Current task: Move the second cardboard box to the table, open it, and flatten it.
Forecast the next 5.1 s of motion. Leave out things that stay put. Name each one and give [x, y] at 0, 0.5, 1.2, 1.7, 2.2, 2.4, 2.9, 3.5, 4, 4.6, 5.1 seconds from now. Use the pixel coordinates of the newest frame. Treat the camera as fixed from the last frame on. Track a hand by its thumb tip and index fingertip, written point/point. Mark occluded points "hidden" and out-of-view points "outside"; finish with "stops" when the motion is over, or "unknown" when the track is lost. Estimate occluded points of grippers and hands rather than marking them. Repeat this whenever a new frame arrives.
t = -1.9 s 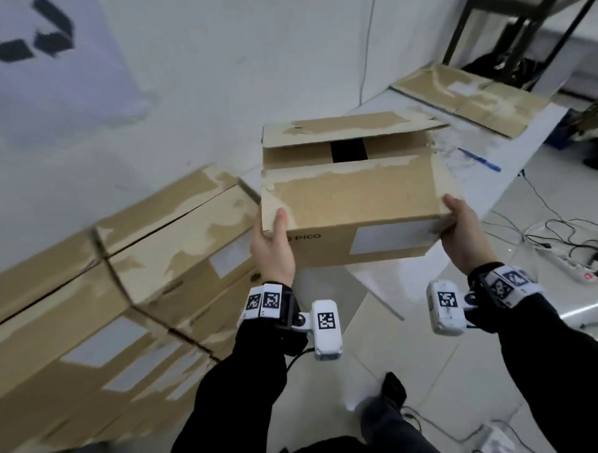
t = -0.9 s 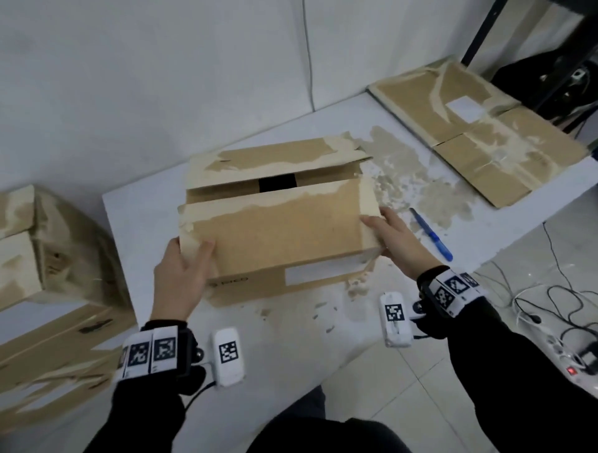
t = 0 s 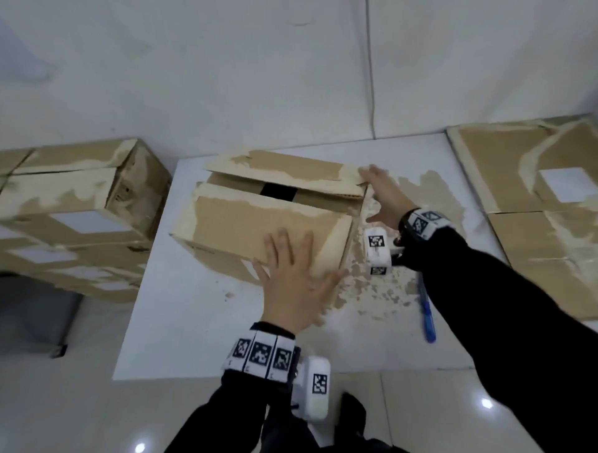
brown cardboard box with white label: [273, 219] [333, 209] [310, 201] [266, 222] [247, 237] [246, 236] [220, 230] [207, 233] [216, 229] [223, 233] [221, 231]
blue utility knife: [426, 310] [426, 310] [426, 310] [426, 310] [425, 293] [403, 270] [218, 177] [212, 174] [220, 193] [246, 254] [231, 199]
left hand: [344, 268]/[309, 229] [317, 271]/[301, 229] [316, 251]/[290, 204] [227, 251]/[178, 221] [205, 281]/[182, 263] [211, 282]/[184, 265] [204, 246]/[203, 220] [205, 250]/[203, 218] [206, 249]/[203, 217] [204, 253]/[202, 214] [201, 248]/[202, 217]
right hand: [357, 163]/[365, 168] [377, 252]/[402, 238] [382, 253]/[379, 238] [284, 281]/[271, 247] [422, 313]/[440, 313] [406, 289]/[413, 285] [228, 182]/[231, 183] [221, 176]/[226, 176] [232, 198]/[233, 195] [262, 275]/[252, 253] [241, 207]/[239, 197]

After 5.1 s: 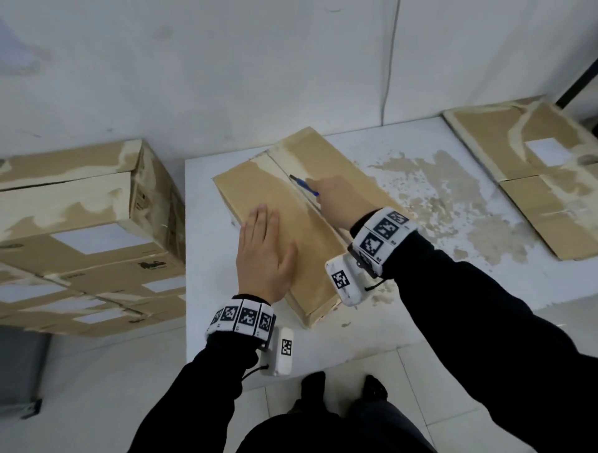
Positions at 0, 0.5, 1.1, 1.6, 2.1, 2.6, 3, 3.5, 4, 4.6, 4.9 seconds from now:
brown cardboard box with white label: [304, 219] [305, 220] [312, 224] [323, 222] [330, 222] [336, 225] [334, 228] [328, 230] [330, 227] [333, 226] [332, 220]
blue utility knife: [305, 186] [301, 195] [371, 266] [398, 277] [415, 283] [431, 298] [450, 289] [471, 294] [442, 289] [427, 272] [428, 272]
left hand: [293, 238]/[274, 208] [289, 238]/[271, 208] [295, 240]/[274, 209] [335, 258]/[338, 245] [313, 290]/[342, 240] [314, 293]/[342, 241] [310, 300]/[337, 242] [359, 264]/[344, 231] [356, 234]/[354, 231] [342, 202]/[338, 209] [348, 205]/[340, 218]
right hand: [319, 193]/[308, 184] [316, 196]/[307, 192] [406, 283]/[375, 243] [422, 297]/[394, 256] [410, 289]/[390, 261] [415, 304]/[392, 278] [426, 295]/[403, 268] [449, 293]/[425, 267] [424, 285]/[400, 266] [430, 289]/[400, 266] [425, 280]/[395, 255]

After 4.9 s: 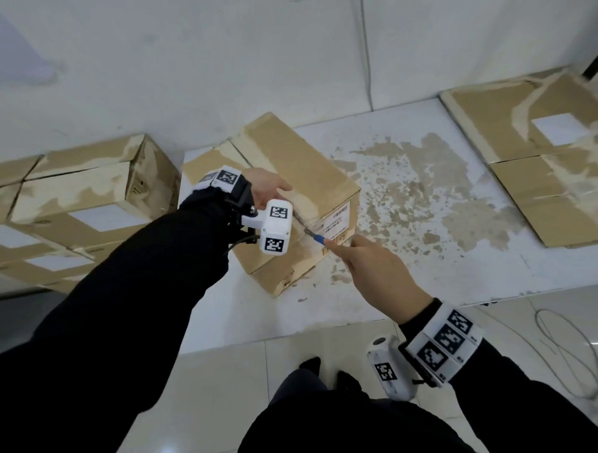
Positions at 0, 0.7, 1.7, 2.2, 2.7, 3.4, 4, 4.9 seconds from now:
brown cardboard box with white label: [276, 198] [272, 197] [319, 222] [293, 208] [299, 210] [300, 213] [305, 213] [303, 208]
blue utility knife: [318, 238] [321, 229] [412, 171] [382, 235] [376, 219] [389, 233] [391, 244] [412, 238]
left hand: [289, 184]/[286, 197] [291, 188]/[272, 190] [269, 207]/[279, 199] [320, 213]/[304, 197] [329, 227]/[313, 199] [341, 250]/[324, 216] [355, 246]/[342, 222] [363, 208]/[330, 218]
right hand: [354, 255]/[326, 231] [363, 264]/[332, 236] [424, 190]/[410, 193] [384, 232]/[370, 242] [395, 218]/[379, 215] [402, 231]/[385, 226] [410, 245]/[393, 239] [414, 241]/[400, 230]

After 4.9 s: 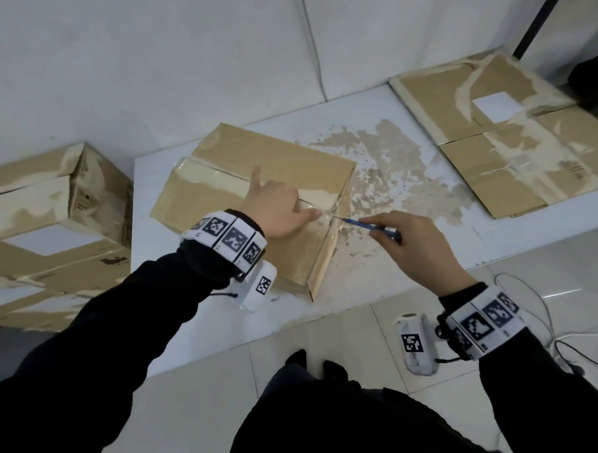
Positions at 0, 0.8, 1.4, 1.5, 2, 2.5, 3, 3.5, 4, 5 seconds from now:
brown cardboard box with white label: [262, 207] [249, 212] [248, 210] [249, 212] [249, 223] [250, 220] [245, 204] [226, 221] [200, 203] [214, 212]
blue utility knife: [371, 226] [353, 204] [398, 219] [390, 229] [398, 232] stops
left hand: [321, 201]/[291, 214] [304, 181]/[305, 190] [300, 176]/[303, 192] [294, 177]/[293, 199] [239, 273]/[255, 249] [259, 273]/[233, 267] [264, 265]/[239, 260] [142, 221]/[112, 190] [138, 140]/[118, 84] [219, 213]/[202, 157]
right hand: [373, 228]/[359, 219] [366, 209]/[356, 202] [407, 233]/[396, 214] [404, 248]/[391, 224] [304, 233]/[298, 226] [297, 152]/[317, 152] [292, 139]/[327, 140] [326, 220]/[333, 229] [282, 274]/[316, 247] [315, 144]/[287, 149]

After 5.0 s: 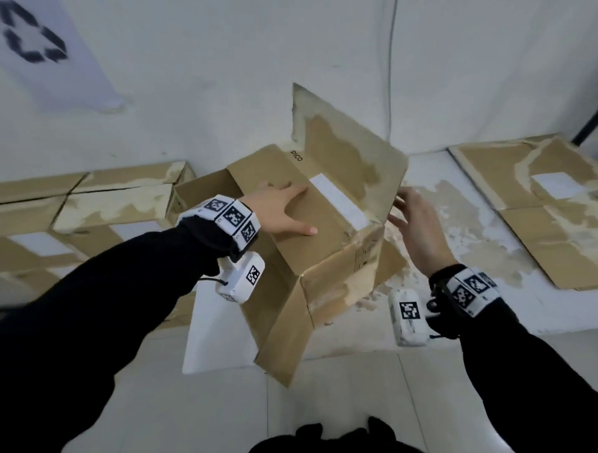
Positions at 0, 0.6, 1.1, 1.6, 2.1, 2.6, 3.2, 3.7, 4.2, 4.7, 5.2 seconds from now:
brown cardboard box with white label: [308, 229] [326, 225] [360, 226] [313, 235] [344, 234] [324, 231] [317, 221] [317, 226] [319, 235] [347, 221] [565, 187]
left hand: [315, 229]/[304, 184] [377, 215]/[349, 194] [374, 233]/[330, 192] [355, 275]/[323, 237] [359, 236]/[341, 209] [352, 234]/[353, 211] [309, 253]/[291, 239] [319, 218]/[304, 194] [270, 243]/[249, 238] [276, 216]/[271, 225] [468, 169]/[465, 172]
right hand: [409, 187]/[381, 187] [355, 207]/[348, 202] [403, 267]/[399, 275] [354, 179]/[361, 191] [389, 239]/[395, 205] [397, 257]/[394, 250] [367, 245]/[376, 238] [317, 211]/[322, 197] [381, 235]/[394, 230] [416, 209]/[424, 206] outside

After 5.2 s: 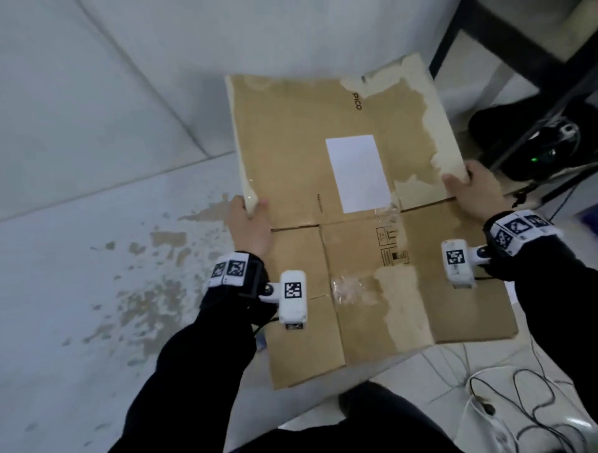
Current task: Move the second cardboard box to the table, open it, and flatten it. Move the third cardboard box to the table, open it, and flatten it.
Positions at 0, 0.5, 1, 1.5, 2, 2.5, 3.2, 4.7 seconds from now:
brown cardboard box with white label: [360, 219] [403, 193] [408, 190] [418, 207] hidden hidden hidden hidden
left hand: [260, 198]/[257, 203] [323, 203]/[303, 199] [359, 210]/[321, 187] [310, 376]/[327, 394] outside outside outside outside
right hand: [446, 175]/[457, 170] [421, 196]/[441, 174] [402, 221]/[428, 186] [366, 262]/[357, 256] outside outside outside outside

